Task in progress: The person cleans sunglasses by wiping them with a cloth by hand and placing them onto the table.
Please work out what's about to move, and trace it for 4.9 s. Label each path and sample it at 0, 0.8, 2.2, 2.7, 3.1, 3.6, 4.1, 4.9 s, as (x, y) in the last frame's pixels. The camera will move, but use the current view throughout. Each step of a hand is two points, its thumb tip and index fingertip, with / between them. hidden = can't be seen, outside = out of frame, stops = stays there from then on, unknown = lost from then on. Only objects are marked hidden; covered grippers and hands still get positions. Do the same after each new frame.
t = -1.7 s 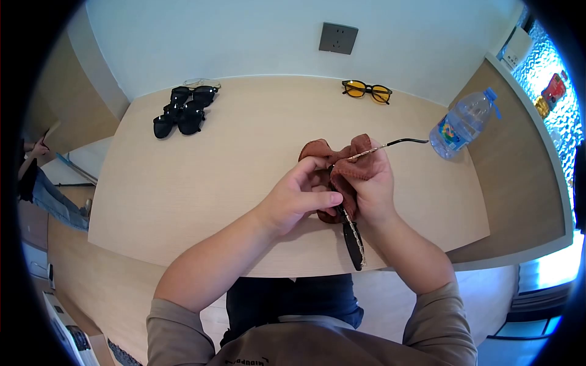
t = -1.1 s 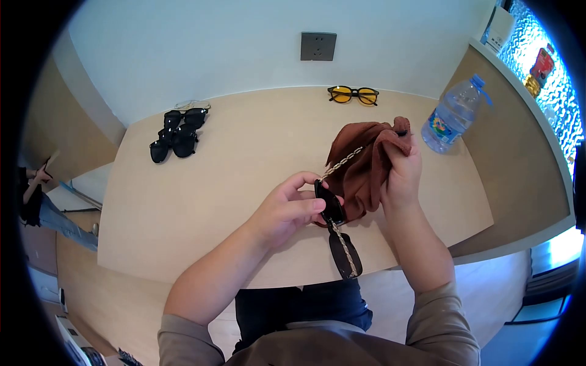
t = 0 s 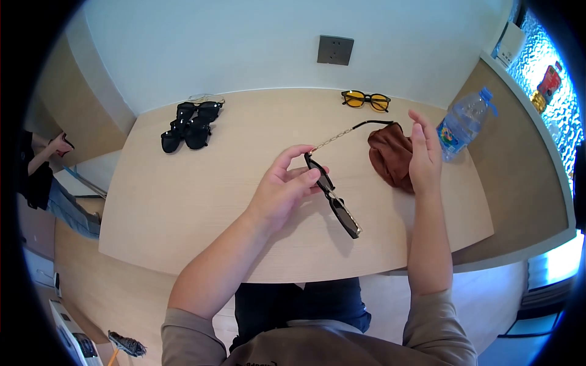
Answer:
black sunglasses with gold chain arms: (331, 195) (327, 161) (322, 171) (325, 183) (323, 186) (324, 185) (319, 213) (361, 113)
left hand: (314, 171)/(312, 147) (298, 153)/(293, 150) (306, 183)/(305, 160) (313, 190)/(318, 176) (306, 187)/(308, 183) (307, 186)/(309, 180) (315, 196)/(314, 189) (307, 167)/(303, 163)
right hand: (413, 125)/(407, 112) (361, 163)/(362, 144) (363, 172)/(360, 154) (355, 181)/(348, 167) (351, 194)/(344, 170) (339, 199)/(327, 186) (327, 205)/(323, 198) (369, 110)/(367, 106)

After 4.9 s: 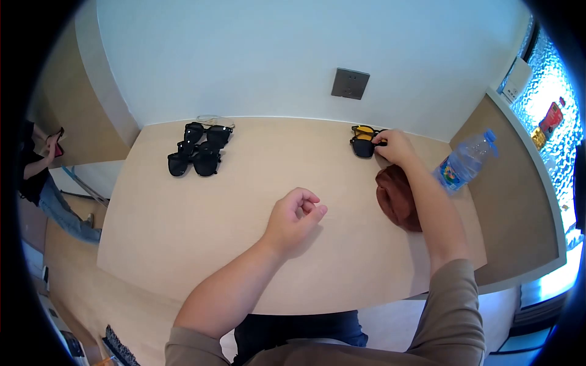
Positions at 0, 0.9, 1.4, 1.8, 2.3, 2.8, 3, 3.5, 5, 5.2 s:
black round sunglasses: (192, 164) (192, 164) (192, 164) (192, 164) (191, 174) (194, 171) (195, 175) (244, 190) (249, 189) (249, 192)
left hand: (321, 209)/(317, 204) (320, 205)/(315, 206) (254, 230)/(257, 230) (259, 265)/(258, 253) (260, 262)/(253, 241) (261, 269)/(254, 244) (236, 258)/(227, 231) (212, 185)/(211, 182) (222, 207)/(223, 200) (226, 212)/(224, 203)
right hand: (378, 147)/(376, 142) (354, 146)/(351, 138) (278, 138)/(279, 138) (198, 179)/(199, 149) (202, 190)/(203, 163) (203, 185)/(207, 158) (207, 188)/(208, 162) (269, 190)/(266, 183) (286, 176)/(289, 170) (288, 177)/(291, 174)

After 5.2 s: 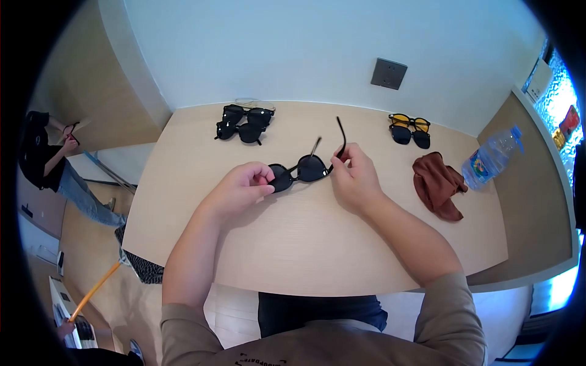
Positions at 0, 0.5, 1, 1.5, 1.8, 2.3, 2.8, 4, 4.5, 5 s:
brown cleaning cloth: (438, 185) (438, 185) (438, 185) (438, 185) (429, 171) (362, 202) (367, 217) (376, 229) (378, 204) (388, 193)
black round sunglasses: (295, 173) (306, 177) (329, 192) (364, 225) (363, 212) (360, 236) (355, 236) (355, 248) (364, 229) (378, 221)
left hand: (272, 192)/(271, 183) (278, 218)/(282, 210) (299, 198)/(296, 164) (360, 189)/(364, 181) (363, 176)/(363, 173) (355, 180)/(348, 183) (359, 182)/(361, 181) (374, 197)/(378, 194) (360, 179)/(349, 163) (376, 202)/(372, 188)
right hand: (336, 159)/(338, 157) (342, 151)/(342, 145) (342, 163)/(338, 156) (398, 194)/(400, 173) (425, 185)/(428, 178) (355, 206)/(350, 205) (355, 201)/(362, 180) (358, 199)/(366, 174) (378, 186)/(385, 164) (395, 178)/(401, 163)

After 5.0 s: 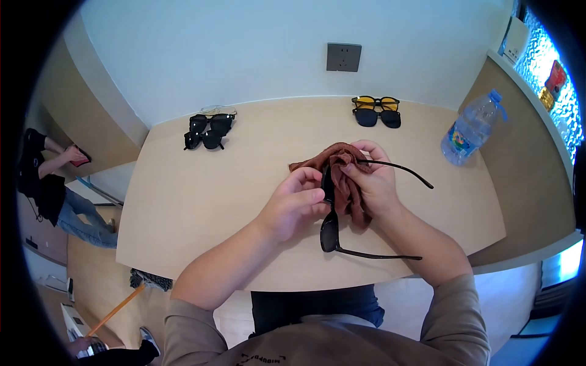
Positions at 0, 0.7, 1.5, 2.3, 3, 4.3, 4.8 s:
brown cleaning cloth: (342, 180) (339, 186) (372, 157) (317, 223) (328, 228) (352, 175) (392, 149)
black round sunglasses: (330, 210) (327, 221) (333, 217) (312, 190) (313, 193) (305, 174) (313, 199)
left hand: (321, 191)/(320, 176) (317, 202)/(335, 171) (316, 192)/(332, 181) (293, 193)/(299, 139) (294, 193)/(300, 140) (277, 154)/(287, 150) (297, 175)/(304, 165)
right hand: (343, 163)/(351, 146) (338, 175)/(343, 147) (380, 142)/(392, 114) (339, 201)/(329, 203) (330, 228)/(325, 205) (362, 158)/(361, 127) (421, 122)/(412, 105)

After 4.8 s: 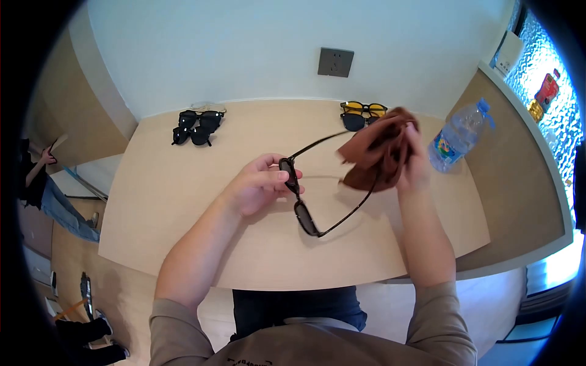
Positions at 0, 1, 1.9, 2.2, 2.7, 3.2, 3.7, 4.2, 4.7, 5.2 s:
brown cleaning cloth: (378, 152) (398, 164) stops
black round sunglasses: (298, 198) (292, 175) (301, 172) (303, 168) (348, 139) (360, 136) (363, 135) (357, 132) (366, 135) (366, 135)
left hand: (282, 172)/(290, 164) (261, 166)/(279, 138) (305, 192)/(304, 149) (307, 192)/(300, 143) (306, 199)/(296, 149) (303, 202)/(296, 157) (303, 201)/(297, 160) (302, 199)/(295, 160) (304, 200)/(297, 163) (304, 200)/(297, 165)
right hand: (408, 126)/(399, 111) (341, 218)/(318, 153) (318, 189)/(329, 189) (318, 173)/(325, 180) (371, 144)/(381, 146) (371, 148)/(367, 130) (372, 138)/(371, 127) (369, 124)/(366, 117) (463, 359)/(453, 361) (489, 365)/outside

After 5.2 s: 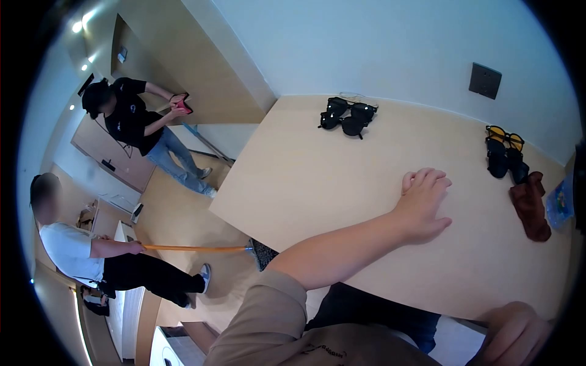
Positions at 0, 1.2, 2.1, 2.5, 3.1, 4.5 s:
left hand: (445, 221)/(448, 184) (442, 223)/(444, 189) (442, 224)/(443, 190) (442, 225)/(443, 190) (442, 221)/(442, 191) (367, 140)/(336, 111)

